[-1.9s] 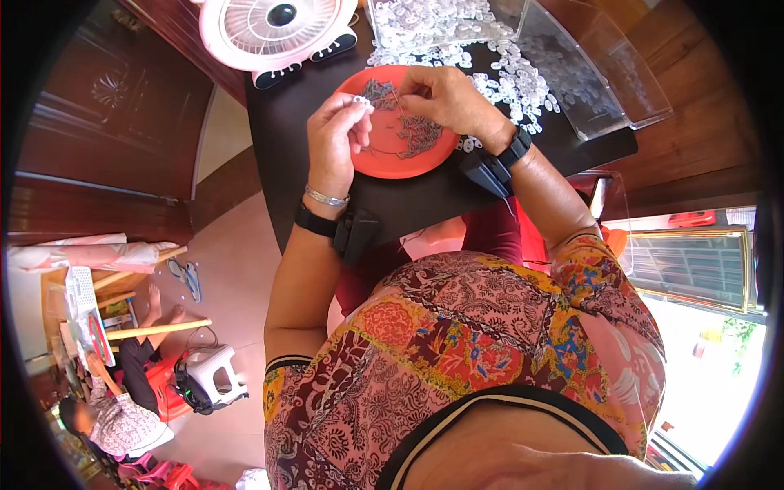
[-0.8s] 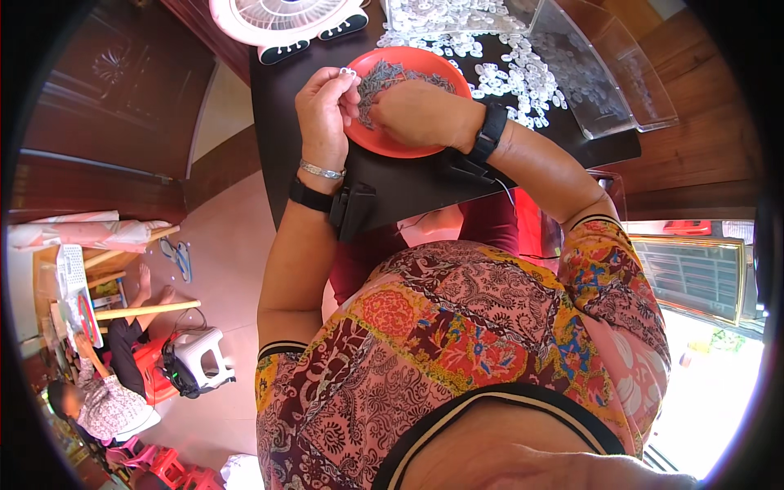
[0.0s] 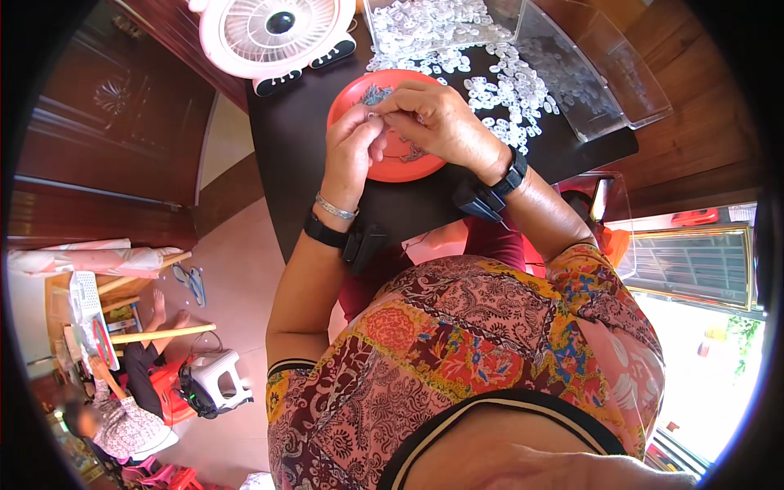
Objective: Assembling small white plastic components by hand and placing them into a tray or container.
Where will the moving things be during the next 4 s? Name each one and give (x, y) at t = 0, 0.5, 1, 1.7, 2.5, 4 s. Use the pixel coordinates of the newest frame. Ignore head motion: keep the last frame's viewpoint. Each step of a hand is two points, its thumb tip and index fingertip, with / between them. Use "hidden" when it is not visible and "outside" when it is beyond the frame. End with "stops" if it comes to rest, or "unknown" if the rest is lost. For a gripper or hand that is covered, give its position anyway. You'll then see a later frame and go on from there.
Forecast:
white plastic two-hole piece: (371, 114) (389, 121) (394, 124) (394, 125) (394, 127) (380, 121)
small metal pin: (372, 110) (383, 110) (392, 111) (389, 114) (390, 117) hidden
left hand: (376, 117)/(386, 127) (386, 120)/(395, 136) (391, 124)/(398, 140) (392, 127)/(396, 142) (391, 130)/(392, 146) (375, 120)/(380, 136)
right hand: (391, 117)/(380, 109) (392, 106)/(387, 111) (403, 101)/(398, 112) (397, 108)/(393, 117) (399, 110)/(399, 123) (476, 67)/(473, 63)

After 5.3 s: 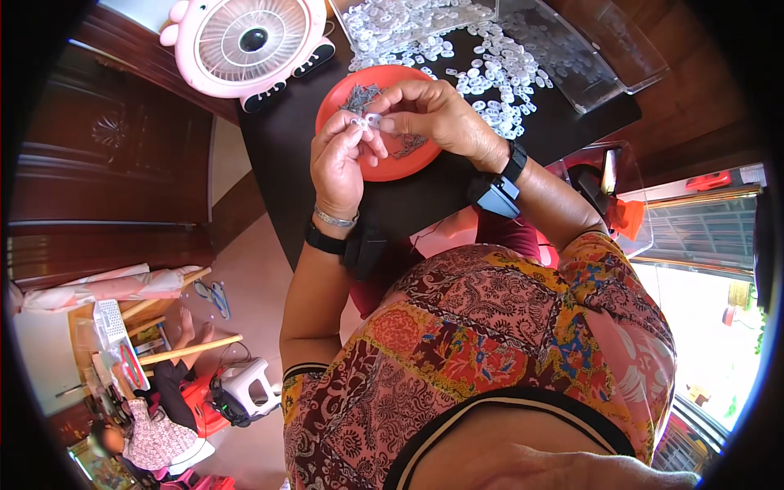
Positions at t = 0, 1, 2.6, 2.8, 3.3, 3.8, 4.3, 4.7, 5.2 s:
white plastic two-hole piece: (358, 122) (376, 130) (373, 130) hidden hidden hidden hidden hidden hidden
left hand: (351, 125)/(364, 137) (373, 131)/(378, 146) (362, 126)/(381, 132) (365, 129)/(383, 139) (359, 125)/(376, 137) stops
right hand: (385, 123)/(373, 113) (394, 111)/(382, 104) (382, 143)/(378, 124) (381, 142)/(384, 132) (540, 1)/outside (484, 78)/(477, 72) (460, 86)/(462, 83) (459, 79)/(461, 75) (452, 60)/(454, 60)

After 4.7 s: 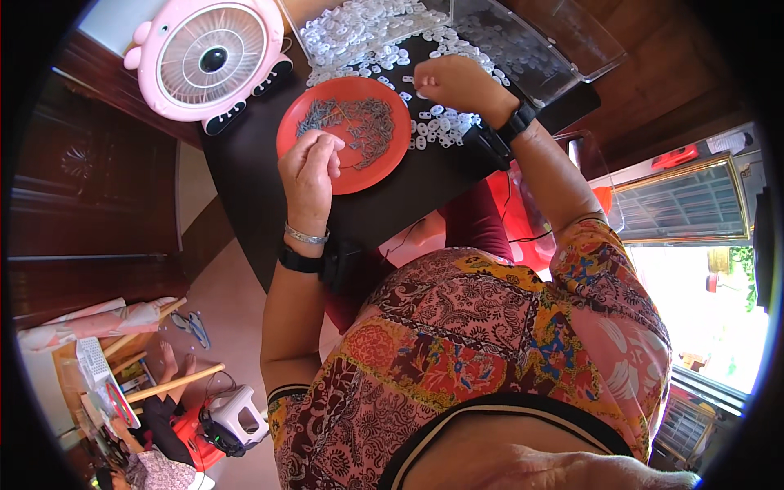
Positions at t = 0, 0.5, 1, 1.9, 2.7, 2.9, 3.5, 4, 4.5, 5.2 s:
white plastic two-hole piece: hidden hidden (370, 85) (294, 128) (305, 130) (308, 132) (325, 132) stops
left hand: (327, 135)/(342, 147) (325, 135)/(337, 146) (321, 133)/(333, 144) (295, 126)/(303, 134) (301, 128)/(308, 133) (305, 128)/(309, 133) (326, 133)/(331, 144) (331, 141)/(332, 144) (332, 140)/(332, 145) (326, 138)/(328, 143)
right hand: (418, 85)/(420, 81) (410, 68)/(412, 67) (380, 88)/(381, 80) (347, 132)/(343, 126) (332, 121)/(322, 119) (331, 124)/(321, 124) (324, 107)/(339, 128) (323, 123)/(324, 134) (332, 131)/(339, 142) (333, 127)/(335, 129)

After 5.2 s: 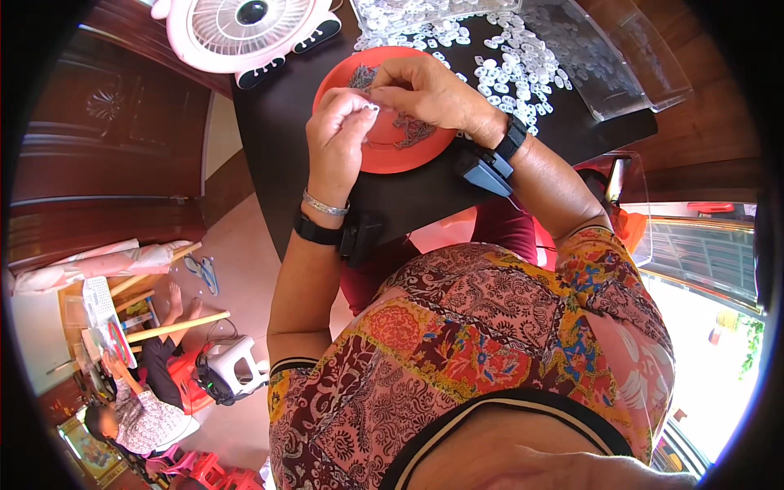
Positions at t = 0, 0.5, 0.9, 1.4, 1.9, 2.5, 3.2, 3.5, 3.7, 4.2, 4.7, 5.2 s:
white plastic two-hole piece: (371, 107) (364, 105) (363, 101) (366, 106) (373, 111) (366, 107) (367, 106) (358, 104) (346, 102) (343, 103) (352, 103) (351, 104)
small metal pin: (366, 97) (365, 98) (367, 91) (366, 97) (371, 102) hidden hidden hidden hidden (343, 95) (350, 96) (351, 97)
white plastic oval cover: hidden hidden hidden hidden hidden hidden (477, 58) (412, 54) (364, 62) (350, 84) stops
left hand: (368, 109)/(369, 114) (359, 108)/(369, 112) (358, 103)/(366, 110) (366, 109)/(370, 115) (371, 115)/(373, 123) (366, 110)/(369, 119) (365, 108)/(367, 119) (358, 105)/(362, 115) (345, 104)/(350, 111) (336, 106)/(347, 110) (347, 106)/(357, 112) (348, 107)/(356, 114)
right hand: (377, 98)/(379, 100) (376, 104)/(373, 103) (379, 86)/(380, 88) (375, 97)/(373, 99) (379, 105)/(386, 101) (400, 70)/(398, 64) (481, 59)/(476, 50) (422, 57)/(408, 48) (378, 63)/(363, 55) (363, 80)/(347, 75) (365, 84)/(349, 76) (363, 88)/(349, 81)

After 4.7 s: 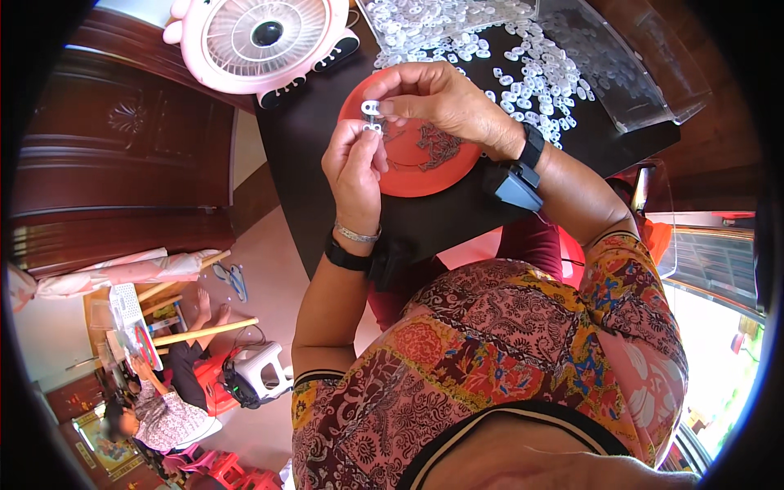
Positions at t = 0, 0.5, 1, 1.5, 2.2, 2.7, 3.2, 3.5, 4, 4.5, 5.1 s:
white plastic oval cover: (371, 108) (370, 110) (370, 122) (369, 120) (374, 131) (379, 133) (375, 124) (365, 131) hidden hidden hidden
thin black cable: hidden hidden hidden hidden hidden hidden hidden hidden hidden (383, 243) (575, 143)
left hand: (369, 131)/(378, 137) (369, 131)/(378, 138) (368, 131)/(375, 139) (358, 127)/(374, 132) (355, 126)/(375, 134) (360, 130)/(381, 139) (357, 125)/(375, 131) (347, 129)/(365, 135) (327, 116)/(351, 126) (361, 36)/(405, 51) (181, 99)/(195, 96)
right hand: (385, 109)/(368, 100) (384, 112)/(369, 105) (381, 125)/(370, 118) (384, 138)/(368, 116) (380, 151)/(367, 126) (382, 149)/(375, 131) (381, 145)/(371, 120) (374, 149)/(370, 133) (622, 18)/outside (408, 273)/(383, 257) (574, 155)/(580, 137)

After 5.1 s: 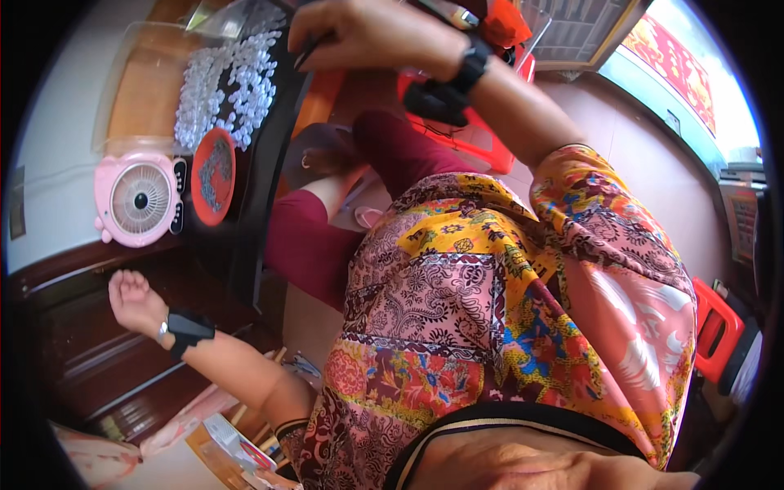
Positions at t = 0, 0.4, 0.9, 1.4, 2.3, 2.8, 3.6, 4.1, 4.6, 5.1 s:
thin black cable: (304, 56) (456, 131) (478, 165) (439, 165) (475, 173) hidden hidden hidden hidden hidden
white plastic two-hole piece: hidden hidden hidden hidden hidden hidden (192, 210) (189, 225) (164, 232) (177, 223)
left hand: (114, 284)/(120, 276) (162, 283)/(167, 275) (218, 277)/(216, 278) (230, 274)/(226, 275) (185, 291)/(184, 280) (197, 213)/(206, 206) (196, 207)/(207, 203) (192, 224)/(205, 225) (164, 235)/(177, 232) (176, 227)/(187, 219)
right hand: (315, 66)/(305, 46) (494, 131)/(465, 99) (506, 183)/(482, 149) (465, 154)/(453, 131) (481, 150)/(484, 143) (233, 79)/(240, 65) (190, 207)/(190, 201) (180, 221)/(180, 218) (197, 203)/(196, 199) (246, 209)/(246, 200)

